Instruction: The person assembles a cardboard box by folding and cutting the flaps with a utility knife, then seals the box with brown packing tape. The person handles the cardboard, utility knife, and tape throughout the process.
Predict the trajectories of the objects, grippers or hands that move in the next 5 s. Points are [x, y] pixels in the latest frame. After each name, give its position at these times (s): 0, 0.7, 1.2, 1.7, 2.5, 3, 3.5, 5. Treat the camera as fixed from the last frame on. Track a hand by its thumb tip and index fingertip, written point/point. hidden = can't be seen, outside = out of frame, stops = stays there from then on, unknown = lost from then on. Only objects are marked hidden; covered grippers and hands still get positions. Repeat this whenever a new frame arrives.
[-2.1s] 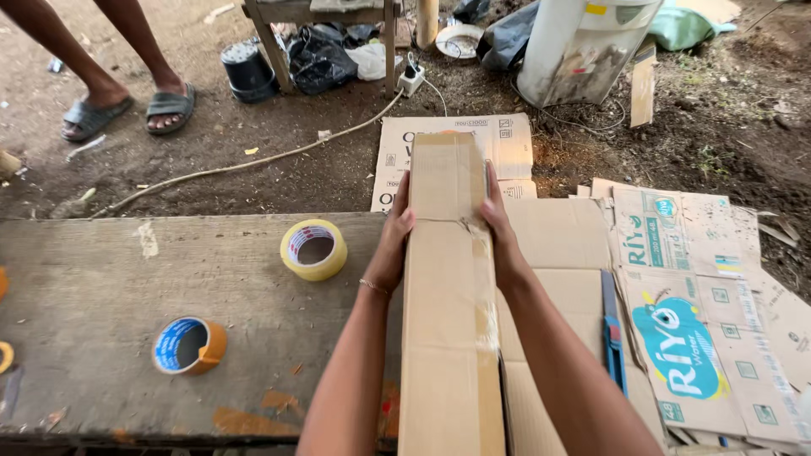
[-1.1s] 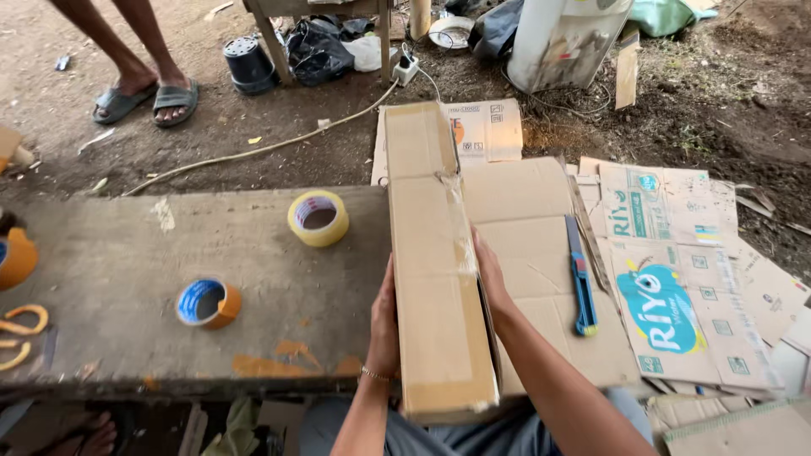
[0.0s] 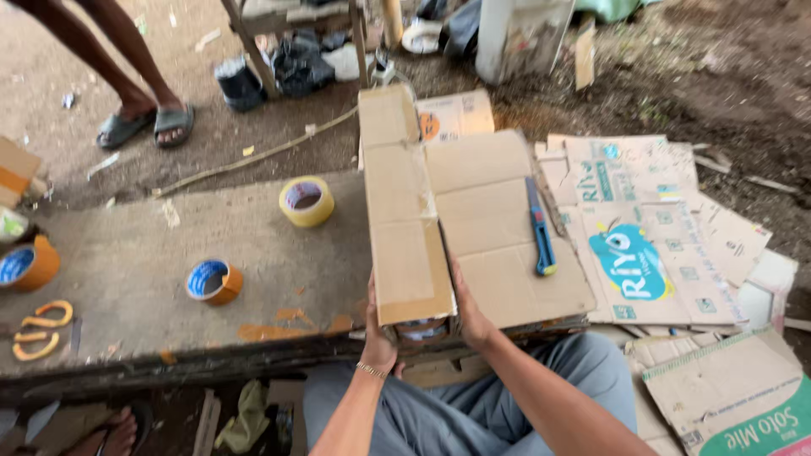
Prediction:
blue utility knife: [540, 228] [540, 228] [509, 213] [460, 197] [457, 183] [422, 162] hidden hidden
left hand: [374, 295]/[384, 265] [438, 192]/[423, 145] [444, 191]/[418, 141] [449, 189]/[420, 138] [440, 192]/[418, 139] [440, 193]/[421, 140] [442, 191]/[421, 138] [433, 186]/[420, 141]
right hand: [457, 275]/[442, 250] [446, 271]/[439, 252] [503, 207]/[513, 209] [460, 174]/[447, 191] [454, 185]/[461, 172] [428, 172]/[425, 171] [438, 139]/[438, 139] [431, 145]/[429, 146]

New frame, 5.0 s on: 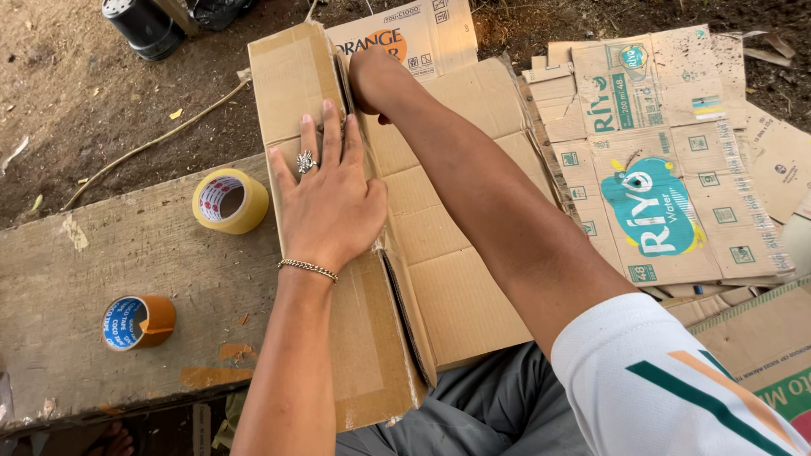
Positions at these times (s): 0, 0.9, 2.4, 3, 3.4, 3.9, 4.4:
blue utility knife: hidden hidden [521, 309] [425, 134] [387, 117] [429, 241] [484, 402]
right hand: [375, 98]/[373, 100] [377, 119]/[385, 121] [522, 317]/[506, 265] [420, 144]/[423, 132] [389, 130]/[389, 133] [400, 179]/[398, 176] [482, 427]/[476, 385]

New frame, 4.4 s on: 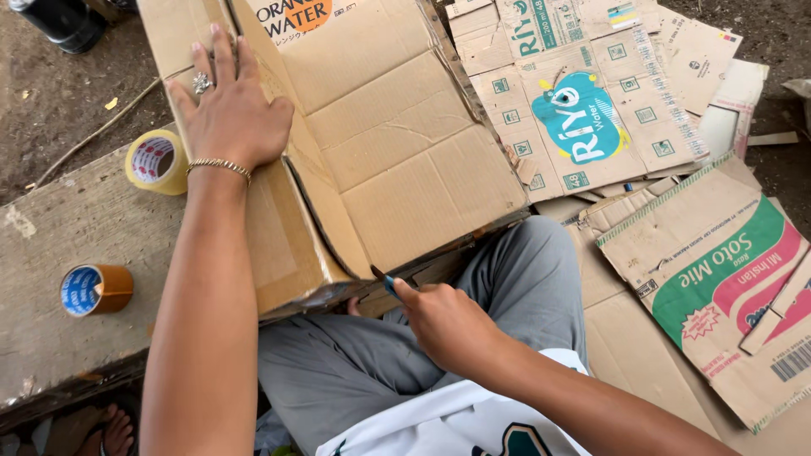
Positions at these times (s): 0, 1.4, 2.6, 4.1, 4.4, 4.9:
long taped cardboard box: [260, 152] [286, 143] [290, 158] [271, 165] [297, 166] [297, 166]
blue utility knife: [399, 286] [440, 105] [395, 131] stops
plain creased flat cardboard sheet: [399, 139] [399, 139] [399, 139] [399, 139] [399, 139] [383, 137]
left hand: [280, 105]/[234, 39] [265, 229]/[277, 211] [244, 231]/[257, 195] [223, 191]/[202, 157] [240, 197]/[248, 170] [247, 193]/[243, 158]
right hand: [409, 315]/[402, 284] [439, 144]/[440, 109] [327, 116]/[320, 142] [282, 92]/[291, 133] [324, 97]/[309, 127] [348, 105]/[364, 110]

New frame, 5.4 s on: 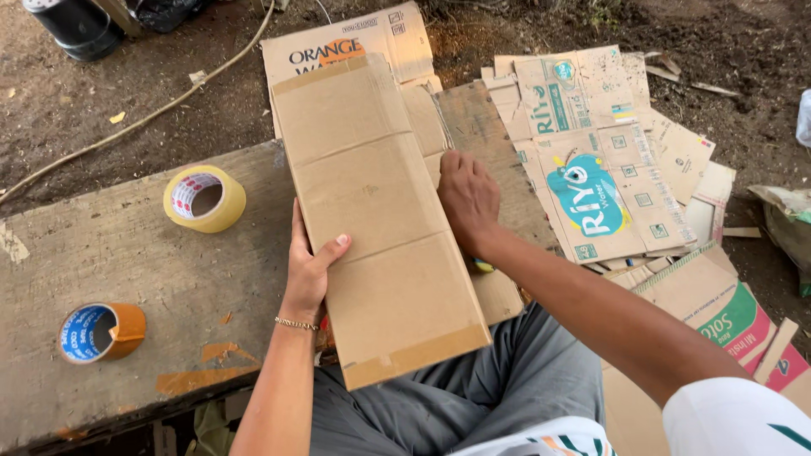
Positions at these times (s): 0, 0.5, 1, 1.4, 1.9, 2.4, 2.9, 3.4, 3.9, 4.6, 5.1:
blue utility knife: [478, 257] [478, 257] [478, 257] [478, 257] [465, 207] [453, 126] [448, 152] stops
plain creased flat cardboard sheet: [454, 203] [470, 205] stops
left hand: [346, 238]/[310, 192] [345, 236]/[323, 205] [358, 229]/[307, 181] [429, 186]/[415, 149] [446, 205]/[408, 150] [428, 193]/[390, 148] [427, 176]/[394, 133] [391, 187]/[352, 156] [230, 342]/[236, 333] [215, 394]/[218, 384] [398, 195]/[390, 168]
right hand: [448, 173]/[449, 166] [405, 203]/[435, 174] [421, 194]/[437, 168] [432, 187]/[429, 177] [456, 229]/[467, 211] [431, 155]/[459, 132] [372, 89]/[408, 106] [381, 89]/[417, 83] [215, 303]/[221, 296] [242, 339]/[249, 331] [402, 173]/[398, 150]

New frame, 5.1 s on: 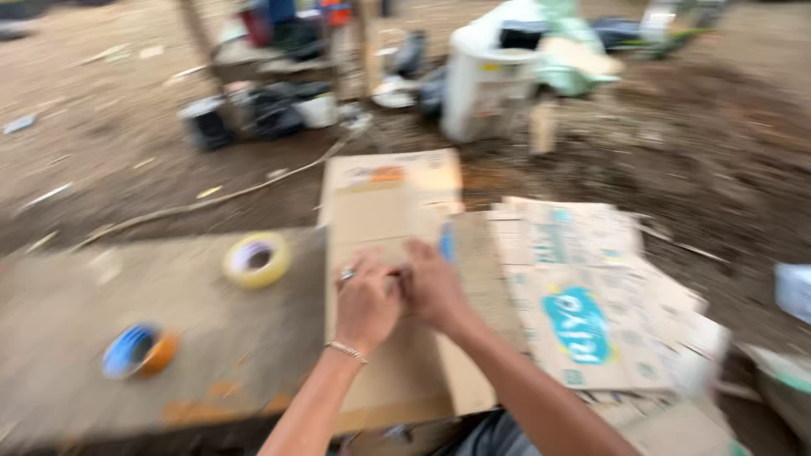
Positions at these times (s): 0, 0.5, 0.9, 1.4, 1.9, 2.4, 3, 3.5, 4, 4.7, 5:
long taped cardboard box: [387, 304] [390, 308] [391, 286] [392, 304] [388, 301] [389, 299] [392, 298] [392, 298] [386, 304] [382, 308] [377, 304]
blue utility knife: [447, 246] [447, 246] [447, 246] [447, 246] [447, 246] [447, 246] [451, 248] [454, 210] [437, 231] [452, 234] [436, 215]
left hand: [394, 289]/[392, 267] [352, 241]/[338, 216] [356, 227]/[337, 210] [362, 238]/[340, 208] [451, 366]/[428, 300] [450, 359]/[429, 300] [433, 313]/[422, 263] [434, 313]/[420, 262] [421, 252]/[426, 231] [428, 240]/[419, 193] [423, 235]/[407, 190]
right hand: [401, 272]/[401, 254] [404, 234]/[422, 213] [429, 195]/[421, 188] [423, 213]/[415, 216] [466, 335]/[440, 309] [471, 352]/[447, 333] [431, 265]/[452, 248] [445, 229]/[459, 225] [427, 240]/[426, 236] [440, 242]/[441, 251] [424, 237]/[436, 229]

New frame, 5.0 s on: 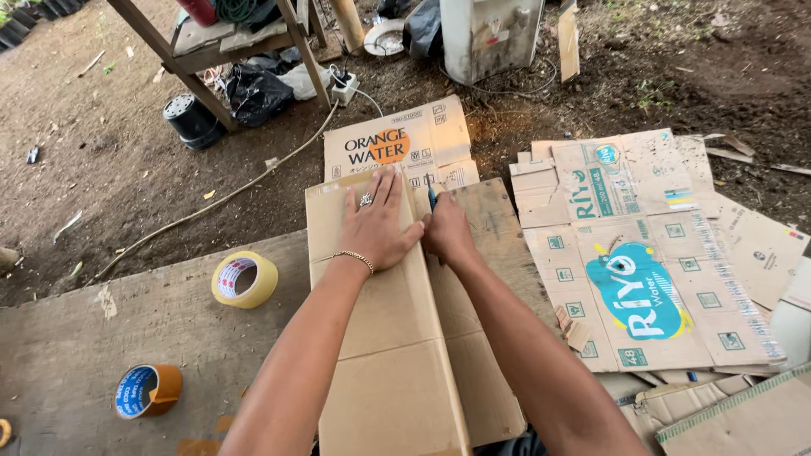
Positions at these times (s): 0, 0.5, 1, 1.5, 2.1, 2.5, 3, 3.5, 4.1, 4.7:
blue utility knife: [432, 199] [419, 198] [418, 206] [415, 207] [418, 211] [412, 195] [421, 238] [435, 296] [464, 369] outside
left hand: [420, 227]/[392, 172] [420, 230]/[394, 175] [418, 230]/[395, 175] [396, 214]/[385, 176] [398, 216]/[396, 196] [402, 239]/[395, 202] [406, 238]/[396, 199] [402, 231]/[393, 205] [443, 357]/[411, 303] [443, 354]/[416, 301]
right hand: [427, 222]/[441, 208] [417, 211]/[425, 202] [418, 212]/[420, 218] [418, 211]/[413, 209] [422, 216]/[417, 208] [429, 206]/[429, 209] [428, 216]/[428, 221] [446, 288]/[434, 291] [451, 325]/[445, 328] [493, 442]/[474, 433]

